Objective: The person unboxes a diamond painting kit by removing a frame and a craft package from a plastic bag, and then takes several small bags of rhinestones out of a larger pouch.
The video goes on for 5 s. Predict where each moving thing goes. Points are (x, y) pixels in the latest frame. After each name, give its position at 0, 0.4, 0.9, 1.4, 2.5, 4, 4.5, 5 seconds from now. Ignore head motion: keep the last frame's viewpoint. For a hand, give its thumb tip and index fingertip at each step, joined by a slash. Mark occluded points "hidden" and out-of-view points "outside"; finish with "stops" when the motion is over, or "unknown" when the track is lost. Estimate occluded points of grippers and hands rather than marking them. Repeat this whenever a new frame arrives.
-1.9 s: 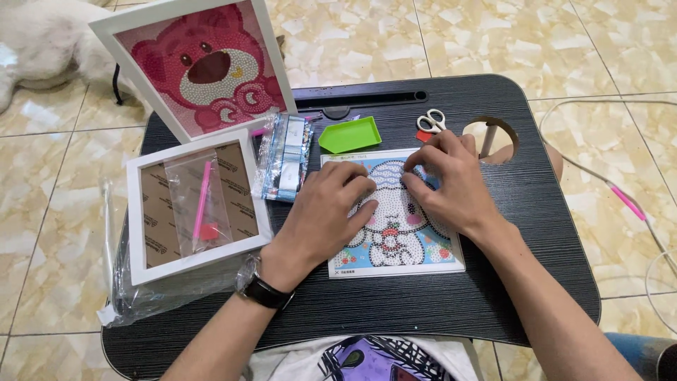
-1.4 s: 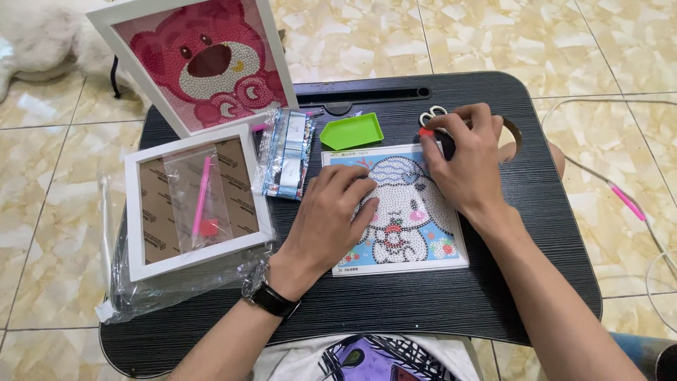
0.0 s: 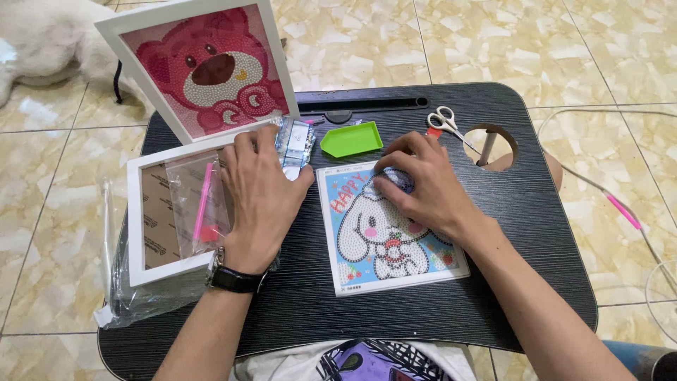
bunny diamond painting canvas: (390, 225) (384, 222) (369, 226) stops
blue strip of rhinestone bags: (290, 150) (294, 148) (287, 149) (284, 148) (373, 151) (407, 157) (428, 146) (426, 147)
left hand: (304, 173)/(275, 130) (306, 163)/(289, 129) (302, 175)/(267, 129) (294, 175)/(268, 116) (392, 166)/(352, 112) (384, 157)/(365, 122) (353, 176)/(354, 162) (373, 202)/(377, 188)
right hand: (377, 182)/(376, 171) (382, 170)/(378, 164) (386, 182)/(384, 171) (386, 181)/(384, 170) (400, 149)/(400, 131) (415, 150)/(428, 127) (442, 136)/(452, 120) (441, 135)/(450, 122)

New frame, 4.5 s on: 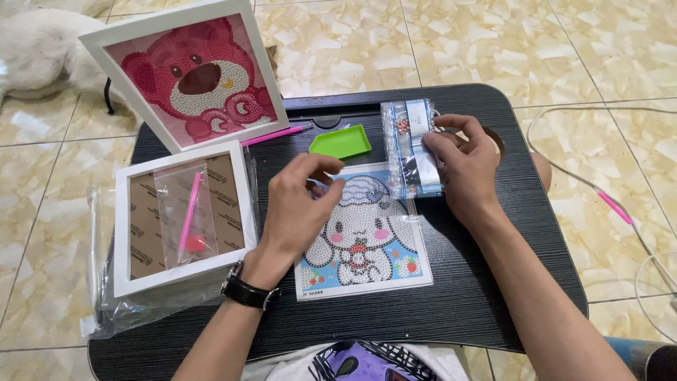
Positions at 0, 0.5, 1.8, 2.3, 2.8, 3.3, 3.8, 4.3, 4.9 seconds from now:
blue strip of rhinestone bags: (411, 149) (410, 150) (412, 148) (341, 150) (324, 154) (323, 155) (337, 155) (339, 152) (332, 151)
left hand: (341, 181)/(341, 166) (362, 205)/(365, 192) (343, 163)/(352, 155) (342, 142)/(338, 125) (321, 147)/(324, 141) (316, 149)/(321, 144) (339, 149)/(326, 139) (331, 139)/(328, 134) (338, 141)/(326, 141)
right hand: (428, 138)/(438, 123) (428, 138)/(437, 124) (431, 136)/(440, 124) (400, 141)/(398, 135) (411, 171)/(395, 158) (417, 165)/(398, 155) (352, 163)/(359, 146) (333, 179)/(354, 142) (330, 186)/(345, 154)

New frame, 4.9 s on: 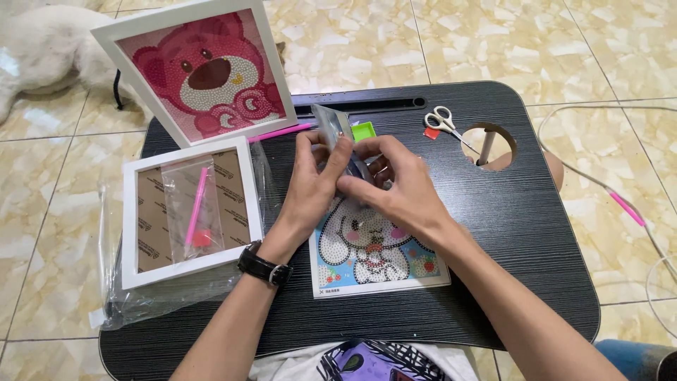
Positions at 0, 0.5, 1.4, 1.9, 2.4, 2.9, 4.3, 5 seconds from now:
blue strip of rhinestone bags: (341, 148) (347, 158) (354, 159) (360, 154) (359, 156) (359, 156) (360, 153) (351, 160)
left hand: (347, 139)/(334, 138) (341, 132)/(342, 146) (362, 151)/(336, 134) (339, 132)/(332, 135) (331, 128)/(335, 139) (336, 131)/(340, 141) (342, 138)/(328, 122) (315, 140)/(310, 130)
right hand: (338, 184)/(353, 151) (377, 153)/(366, 147) (382, 151)/(368, 153) (399, 136)/(386, 142) (408, 129)/(388, 139) (417, 125)/(391, 144) (396, 137)/(394, 129) (424, 125)/(424, 116)

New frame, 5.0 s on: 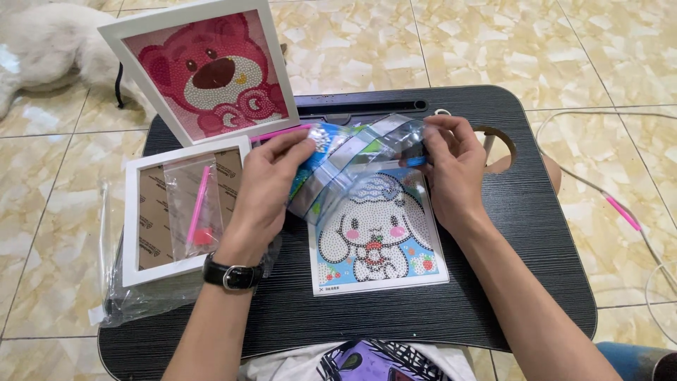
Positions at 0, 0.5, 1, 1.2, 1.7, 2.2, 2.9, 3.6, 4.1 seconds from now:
blue strip of rhinestone bags: (352, 161) (327, 176) (342, 173) (350, 177) (362, 182) (361, 193) (373, 196) (399, 209) (378, 210)
left hand: (317, 141)/(312, 130) (260, 144)/(255, 131) (267, 139)/(258, 134) (285, 141)/(262, 123) (331, 170)/(315, 122) (339, 230)/(321, 119) (331, 171)/(338, 134) (310, 151)/(303, 126) (345, 157)/(344, 164)
right hand: (424, 127)/(425, 119) (429, 141)/(434, 120) (465, 149)/(452, 153) (470, 116)/(436, 151) (371, 195)/(363, 143) (369, 183)/(367, 184) (386, 184)/(368, 181) (406, 183)/(398, 189) (391, 197)/(381, 203)

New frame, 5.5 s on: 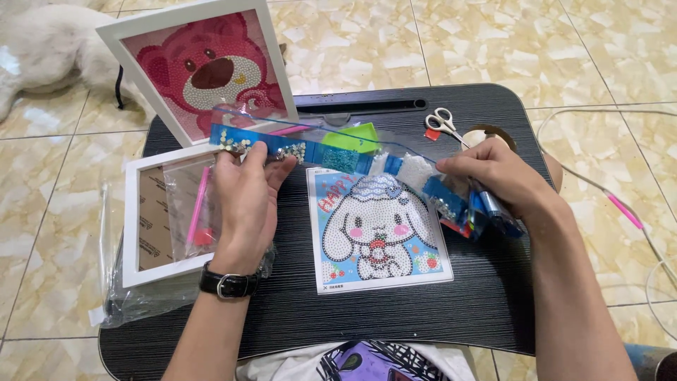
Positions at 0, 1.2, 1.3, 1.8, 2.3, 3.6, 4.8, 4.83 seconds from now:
blue strip of rhinestone bags: (376, 164) (388, 187) (391, 190) (382, 192) (371, 183) (351, 189) (316, 187) (314, 186)
left hand: (263, 142)/(254, 149) (300, 165)/(288, 169) (303, 167)/(292, 169) (307, 163)/(295, 159) (310, 156)/(302, 143) (309, 146)/(324, 166) (269, 129)/(274, 138) (266, 129)/(271, 138)
right hand: (434, 166)/(469, 194) (431, 144)/(429, 145) (398, 145)/(398, 138) (387, 209)/(389, 152) (377, 198)/(379, 178) (391, 189)/(381, 169) (359, 222)/(350, 192) (357, 219)/(350, 195)

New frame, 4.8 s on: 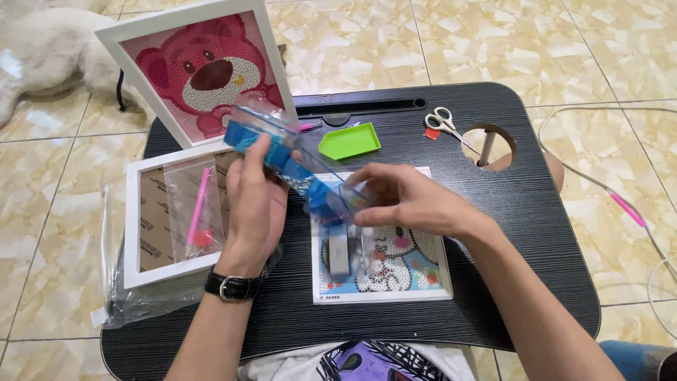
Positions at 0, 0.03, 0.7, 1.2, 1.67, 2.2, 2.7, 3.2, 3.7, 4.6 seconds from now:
blue strip of rhinestone bags: (314, 188) (312, 187) (295, 186) (286, 187) (289, 193) (288, 190) (286, 185) stops
left hand: (267, 130)/(272, 139) (264, 130)/(269, 140) (215, 135)/(199, 135) (233, 181)/(144, 155) (319, 185)/(309, 149) (316, 186)/(324, 163) (303, 174)/(325, 162) (341, 162)/(338, 157) (346, 164)/(353, 161) (350, 166)/(355, 171)
right hand: (357, 222)/(348, 193) (356, 220)/(349, 196) (352, 209)/(348, 176) (359, 185)/(348, 177) (347, 184)/(335, 180) (351, 180)/(346, 171) (375, 157)/(369, 143) (373, 155)/(366, 141) (361, 162)/(358, 163) (358, 167)/(353, 166)

